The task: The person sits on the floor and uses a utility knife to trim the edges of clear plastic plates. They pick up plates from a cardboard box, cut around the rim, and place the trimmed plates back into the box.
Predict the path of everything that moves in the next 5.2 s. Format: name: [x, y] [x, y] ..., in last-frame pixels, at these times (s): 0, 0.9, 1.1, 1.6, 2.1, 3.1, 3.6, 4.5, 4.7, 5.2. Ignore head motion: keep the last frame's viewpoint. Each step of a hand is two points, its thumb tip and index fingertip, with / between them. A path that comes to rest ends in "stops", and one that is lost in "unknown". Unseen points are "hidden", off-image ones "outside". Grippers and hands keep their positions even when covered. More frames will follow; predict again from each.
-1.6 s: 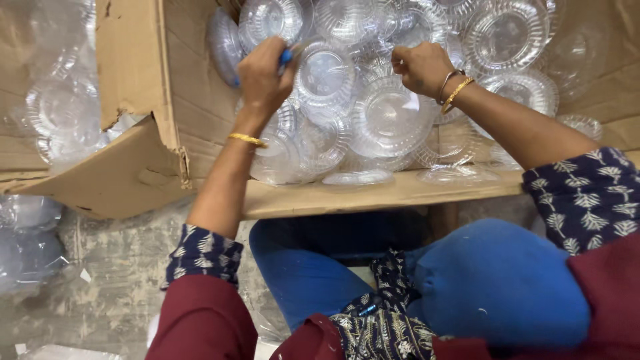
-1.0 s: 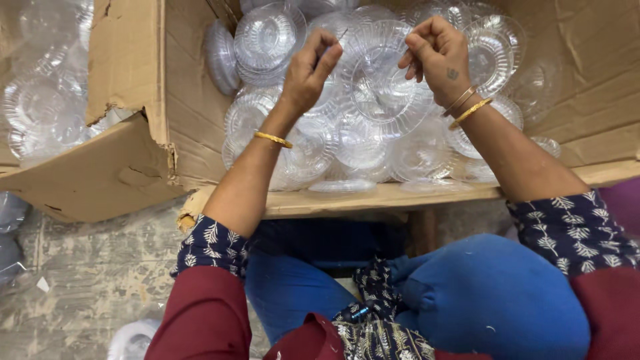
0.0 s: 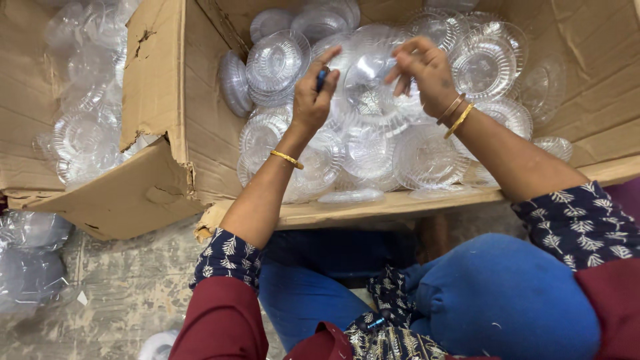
blue utility knife: [322, 78] [330, 84] [326, 84] [326, 87] [326, 90] [329, 89] [332, 91] [316, 80] [294, 87] [303, 98]
clear ribbed plastic plate: [374, 82] [382, 104] [385, 80] [391, 74] [391, 73] [394, 64] [394, 69] [398, 75] [447, 55] [600, 236]
left hand: [339, 76]/[342, 54] [344, 80]/[347, 58] [341, 76]/[340, 55] [344, 76]/[337, 70] [345, 78]/[336, 80] [346, 80]/[336, 83] [347, 86]/[337, 84] [332, 78]/[322, 85] [312, 80]/[301, 83] [313, 102]/[304, 102]
right hand: [398, 59]/[394, 59] [403, 54]/[398, 54] [421, 39]/[417, 40] [430, 34]/[428, 34] [431, 33]/[429, 33] [437, 26]/[437, 26] [433, 28]/[432, 28] [428, 27]/[424, 30] outside/[501, 11] outside

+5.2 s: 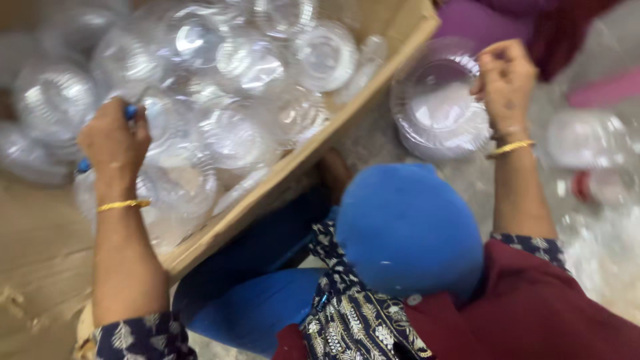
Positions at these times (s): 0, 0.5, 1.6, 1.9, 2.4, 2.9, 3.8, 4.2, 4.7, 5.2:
blue utility knife: [124, 116] [126, 121] [145, 118] [145, 117] [127, 87] [127, 87] [155, 89] [151, 90] [158, 88] [170, 90]
clear ribbed plastic plate: [441, 94] [463, 120] hidden hidden hidden hidden hidden hidden hidden hidden
clear ribbed plastic plate: hidden hidden [298, 106] [278, 84] [191, 48] [180, 64] [218, 100] [213, 69] stops
left hand: [140, 114]/[130, 119] [138, 122]/[128, 128] [158, 112]/[149, 112] [160, 110]/[150, 109] [143, 75]/[132, 82] [141, 73]/[112, 48] [170, 77]/[162, 59] [162, 75]/[145, 52] [176, 79]/[151, 51] [189, 84]/[168, 50]
right hand: [484, 55]/[485, 58] [509, 99]/[516, 98] [304, 91]/[283, 75] [278, 58]/[268, 54] [219, 7]/outside [213, 45]/[197, 17] [207, 55]/[200, 56] [209, 28]/[205, 28] [206, 25]/[203, 30] [207, 48]/[203, 52]

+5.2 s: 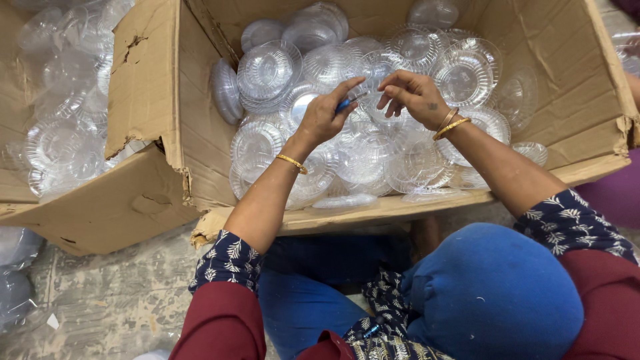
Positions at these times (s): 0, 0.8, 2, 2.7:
clear ribbed plastic plate: [385, 102] [386, 103] [379, 110] [379, 140]
left hand: [357, 107]/[361, 78] [361, 105]/[366, 76] [352, 97]/[349, 71] [352, 95]/[358, 85]
right hand: [388, 89]/[382, 90] [388, 93]/[383, 90] [389, 96]/[387, 97] [384, 105]/[381, 112]

